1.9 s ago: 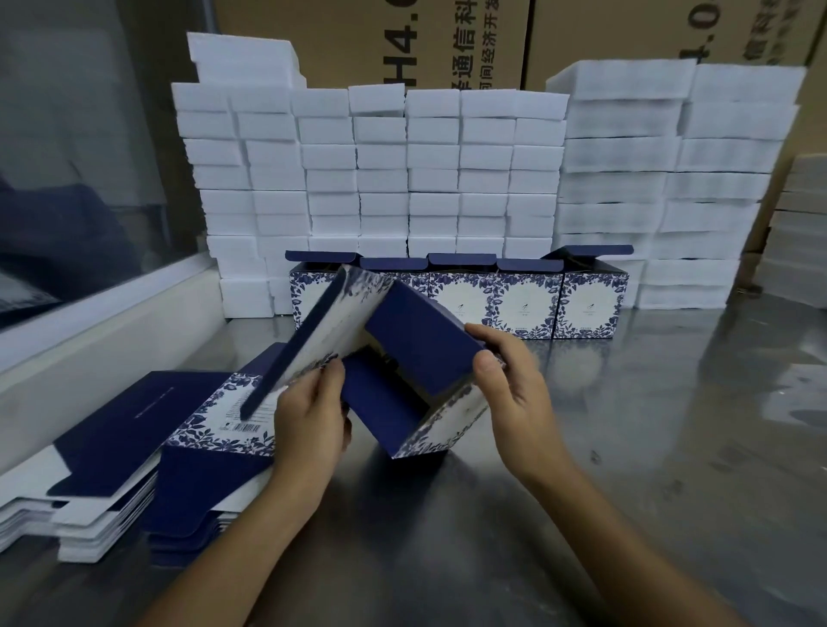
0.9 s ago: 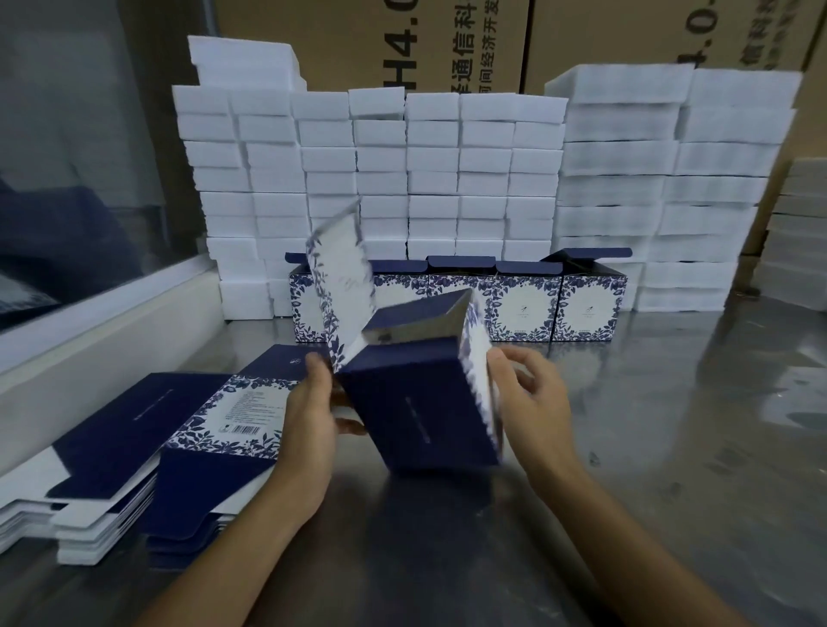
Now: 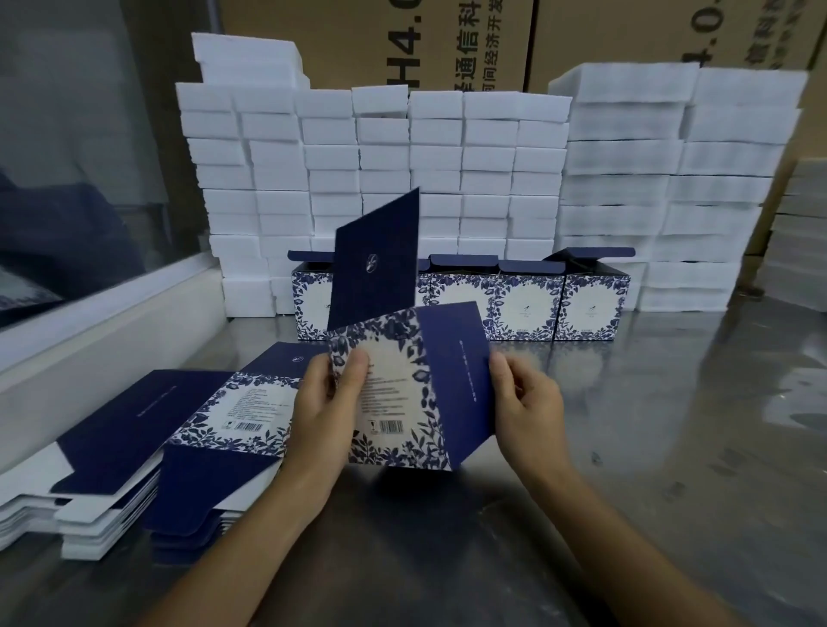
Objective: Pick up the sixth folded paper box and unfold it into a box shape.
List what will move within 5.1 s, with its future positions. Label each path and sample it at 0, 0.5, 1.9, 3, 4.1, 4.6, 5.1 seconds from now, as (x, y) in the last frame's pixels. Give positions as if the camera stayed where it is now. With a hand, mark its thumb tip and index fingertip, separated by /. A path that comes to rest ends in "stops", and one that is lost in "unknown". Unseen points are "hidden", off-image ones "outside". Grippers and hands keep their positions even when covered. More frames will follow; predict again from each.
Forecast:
navy and white floral paper box: (411, 385) (432, 407) (427, 398) (426, 400) (412, 400) (423, 398) (429, 400)
left hand: (357, 352)/(368, 358) (394, 372)/(394, 340) (400, 372)/(401, 351) (372, 371)/(379, 352) (414, 390)/(372, 321) (400, 382)/(398, 336) (396, 372)/(406, 355)
right hand: (494, 352)/(476, 371) (498, 350)/(455, 355) (443, 369)/(440, 359) (482, 361)/(505, 325) (434, 380)/(444, 351) (421, 381)/(424, 351) (418, 371)/(414, 361)

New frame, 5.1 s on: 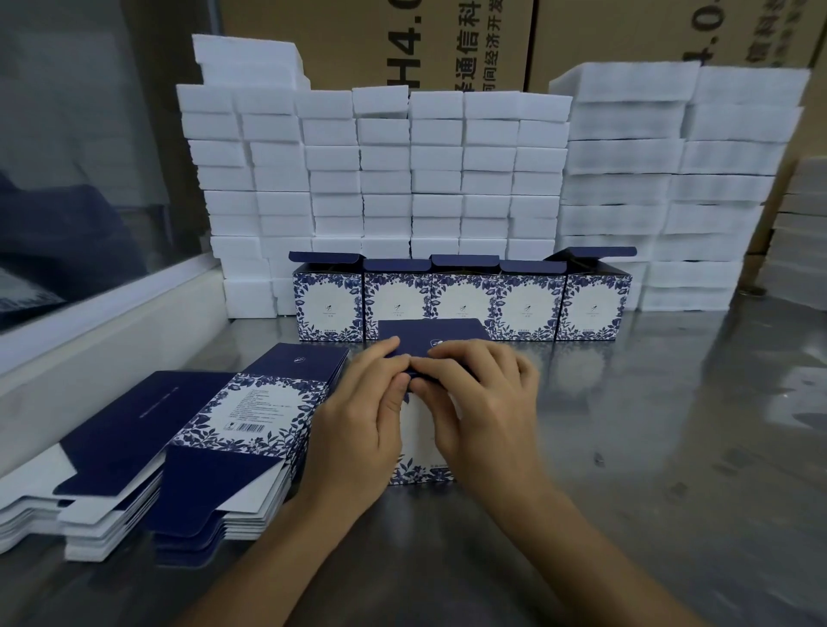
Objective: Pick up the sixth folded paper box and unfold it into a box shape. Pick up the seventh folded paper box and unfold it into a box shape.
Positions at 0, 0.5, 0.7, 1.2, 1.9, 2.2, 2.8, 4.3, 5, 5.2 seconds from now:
navy and white floral paper box: (430, 401) (431, 400) (429, 398) (424, 390) (472, 364) (535, 247) (612, 229) (602, 233) stops
left hand: (397, 373)/(407, 355) (393, 367)/(403, 355) (391, 367)/(399, 356) (387, 376)/(397, 349) (433, 425)/(431, 402) (436, 421)/(425, 415) (436, 376)/(421, 373) (425, 391)/(417, 396) (331, 408)/(286, 381) (322, 401)/(284, 396)
right hand: (420, 371)/(415, 362) (447, 366)/(448, 361) (449, 366)/(448, 354) (476, 366)/(473, 341) (431, 411)/(522, 310) (490, 299)/(586, 209) (575, 235)/(653, 179) (453, 393)/(455, 395) (465, 396)/(466, 409) (464, 394)/(466, 409)

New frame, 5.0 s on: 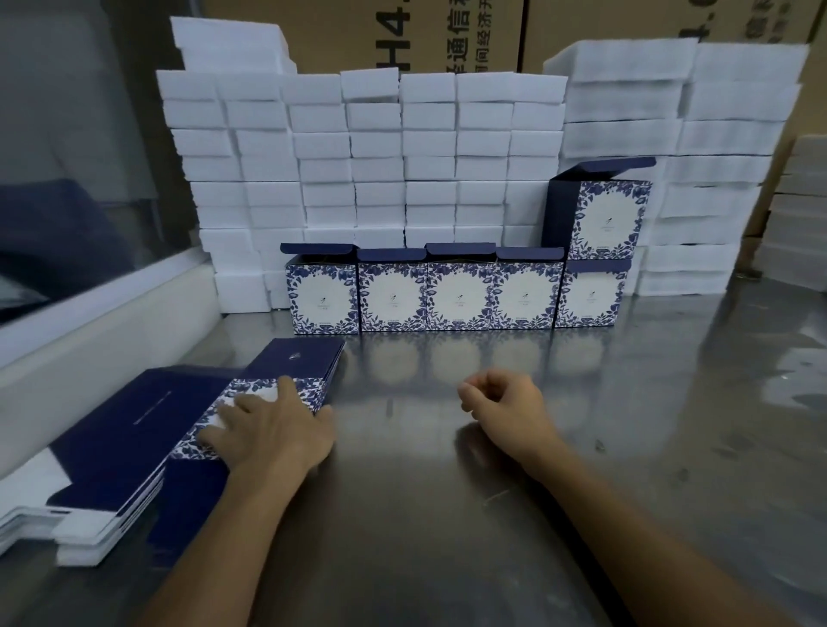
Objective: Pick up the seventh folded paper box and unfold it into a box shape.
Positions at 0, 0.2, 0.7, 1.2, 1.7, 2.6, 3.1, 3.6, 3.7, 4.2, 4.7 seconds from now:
navy and white floral paper box: (200, 419) (208, 423) (194, 400) (353, 369) (429, 350) (458, 361) (408, 352) (456, 374) (462, 379) (435, 359) (432, 349)
left hand: (327, 403)/(279, 377) (317, 396)/(278, 392) (291, 390)/(288, 336) (409, 427)/(434, 369) (362, 358)/(336, 330) (413, 373)/(417, 371) (404, 363)/(423, 364) (406, 380)/(416, 382) (406, 378)/(417, 386) (369, 345)/(378, 371) (358, 344)/(364, 377)
right hand: (463, 386)/(463, 400) (461, 385)/(464, 400) (462, 385)/(463, 401) (435, 362)/(416, 384) (531, 345)/(502, 368) (529, 314)/(500, 313) (417, 384)/(423, 340) (525, 325)/(528, 292) (534, 320)/(539, 288) (512, 320)/(493, 307) (538, 318)/(543, 325)

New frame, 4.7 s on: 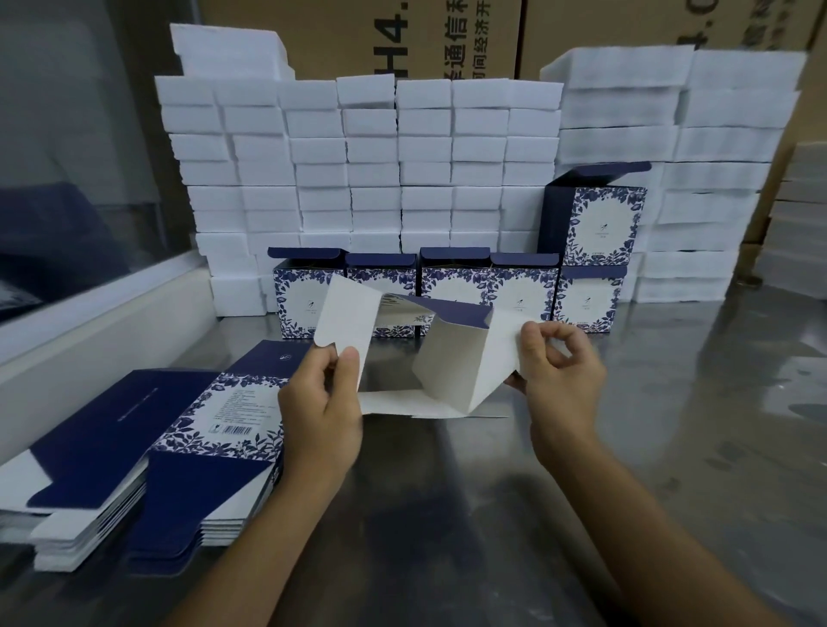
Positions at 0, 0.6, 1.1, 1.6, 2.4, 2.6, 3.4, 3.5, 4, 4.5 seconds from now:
navy and white floral paper box: (424, 354) (404, 347) (419, 356) (410, 337) (413, 335) (415, 335) (421, 364) (430, 365) (407, 361) (411, 366)
left hand: (347, 349)/(350, 381) (327, 346)/(340, 371) (384, 368)/(361, 418) (377, 372)/(385, 413) (395, 388)/(397, 414) (399, 389)/(393, 411) (388, 402)/(373, 360) (393, 405)/(370, 326) (399, 383)/(373, 337) (408, 358)/(384, 361)
right hand: (529, 324)/(533, 332) (425, 396)/(437, 352) (468, 353)/(493, 347) (464, 350)/(481, 401) (457, 355)/(467, 406) (455, 363)/(466, 410) (478, 373)/(494, 353) (469, 362)/(484, 329) (487, 340)/(449, 341) (453, 358)/(465, 352)

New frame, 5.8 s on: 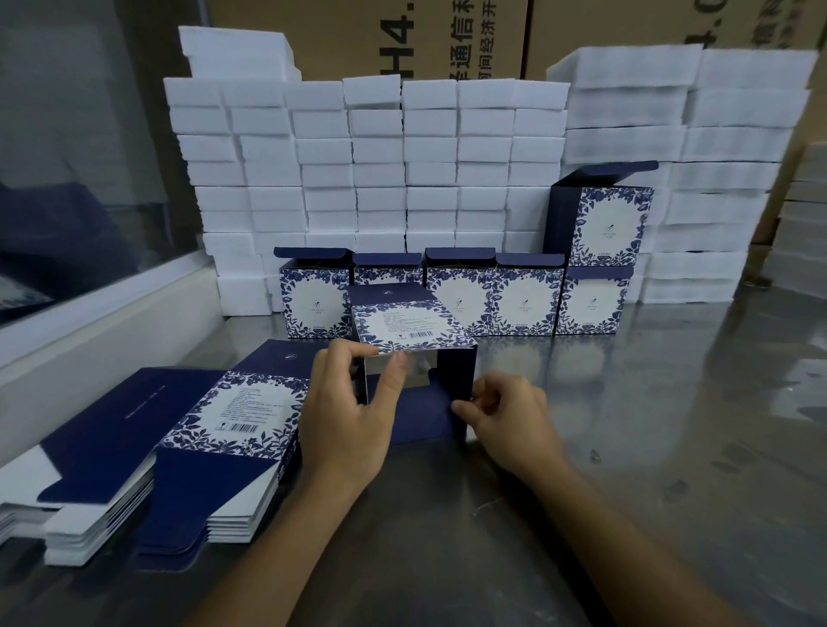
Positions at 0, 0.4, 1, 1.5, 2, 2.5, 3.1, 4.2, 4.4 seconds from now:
navy and white floral paper box: (411, 365) (414, 366) (430, 375) (424, 375) (421, 377) (430, 374) (428, 365) (424, 376) (429, 376)
left hand: (398, 353)/(379, 356) (397, 357)/(378, 355) (404, 376)/(385, 369) (375, 368)/(361, 404) (386, 373)/(362, 408) (401, 395)/(371, 432) (399, 404)/(382, 417) (391, 369)/(393, 348) (391, 367)/(399, 348)
right hand: (453, 400)/(476, 409) (455, 373)/(481, 319) (482, 334)/(488, 364) (466, 341)/(479, 366) (466, 337)/(476, 361) (480, 335)/(485, 355) (470, 361)/(479, 349) (415, 371)/(415, 352) (415, 370)/(409, 353)

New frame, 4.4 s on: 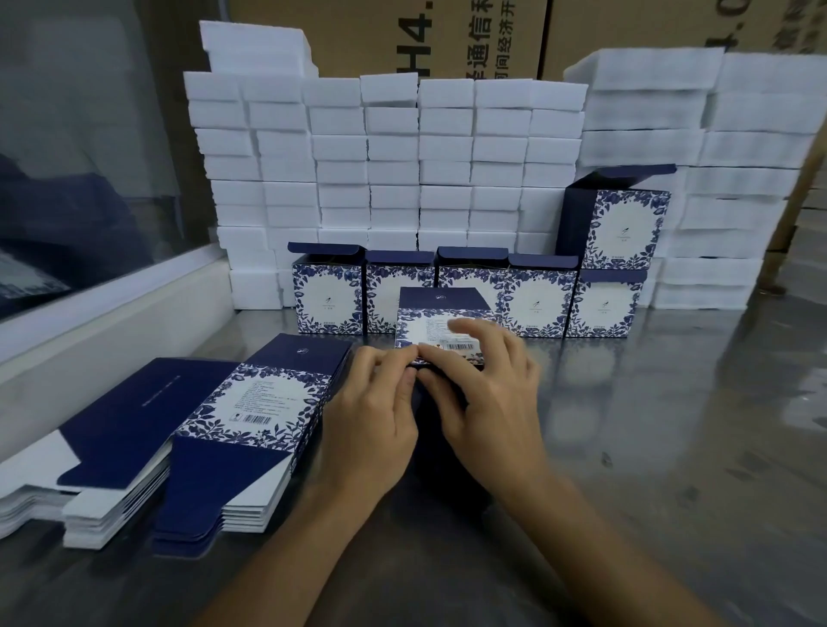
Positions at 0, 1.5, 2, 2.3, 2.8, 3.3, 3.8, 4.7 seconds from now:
navy and white floral paper box: (443, 375) (431, 371) (432, 377) (430, 361) (423, 330) (438, 355) (430, 340) (440, 348)
left hand: (407, 364)/(414, 346) (410, 395)/(369, 339) (410, 390)/(382, 373) (407, 376)/(397, 359) (380, 350)/(367, 342) (412, 370)/(389, 392) (447, 420)/(399, 382) (437, 433)/(406, 380)
right hand: (430, 368)/(423, 351) (456, 377)/(476, 328) (447, 388)/(484, 340) (483, 351)/(481, 332) (492, 361)/(486, 346) (491, 341)/(455, 344) (491, 348)/(478, 369) (489, 372)/(498, 405)

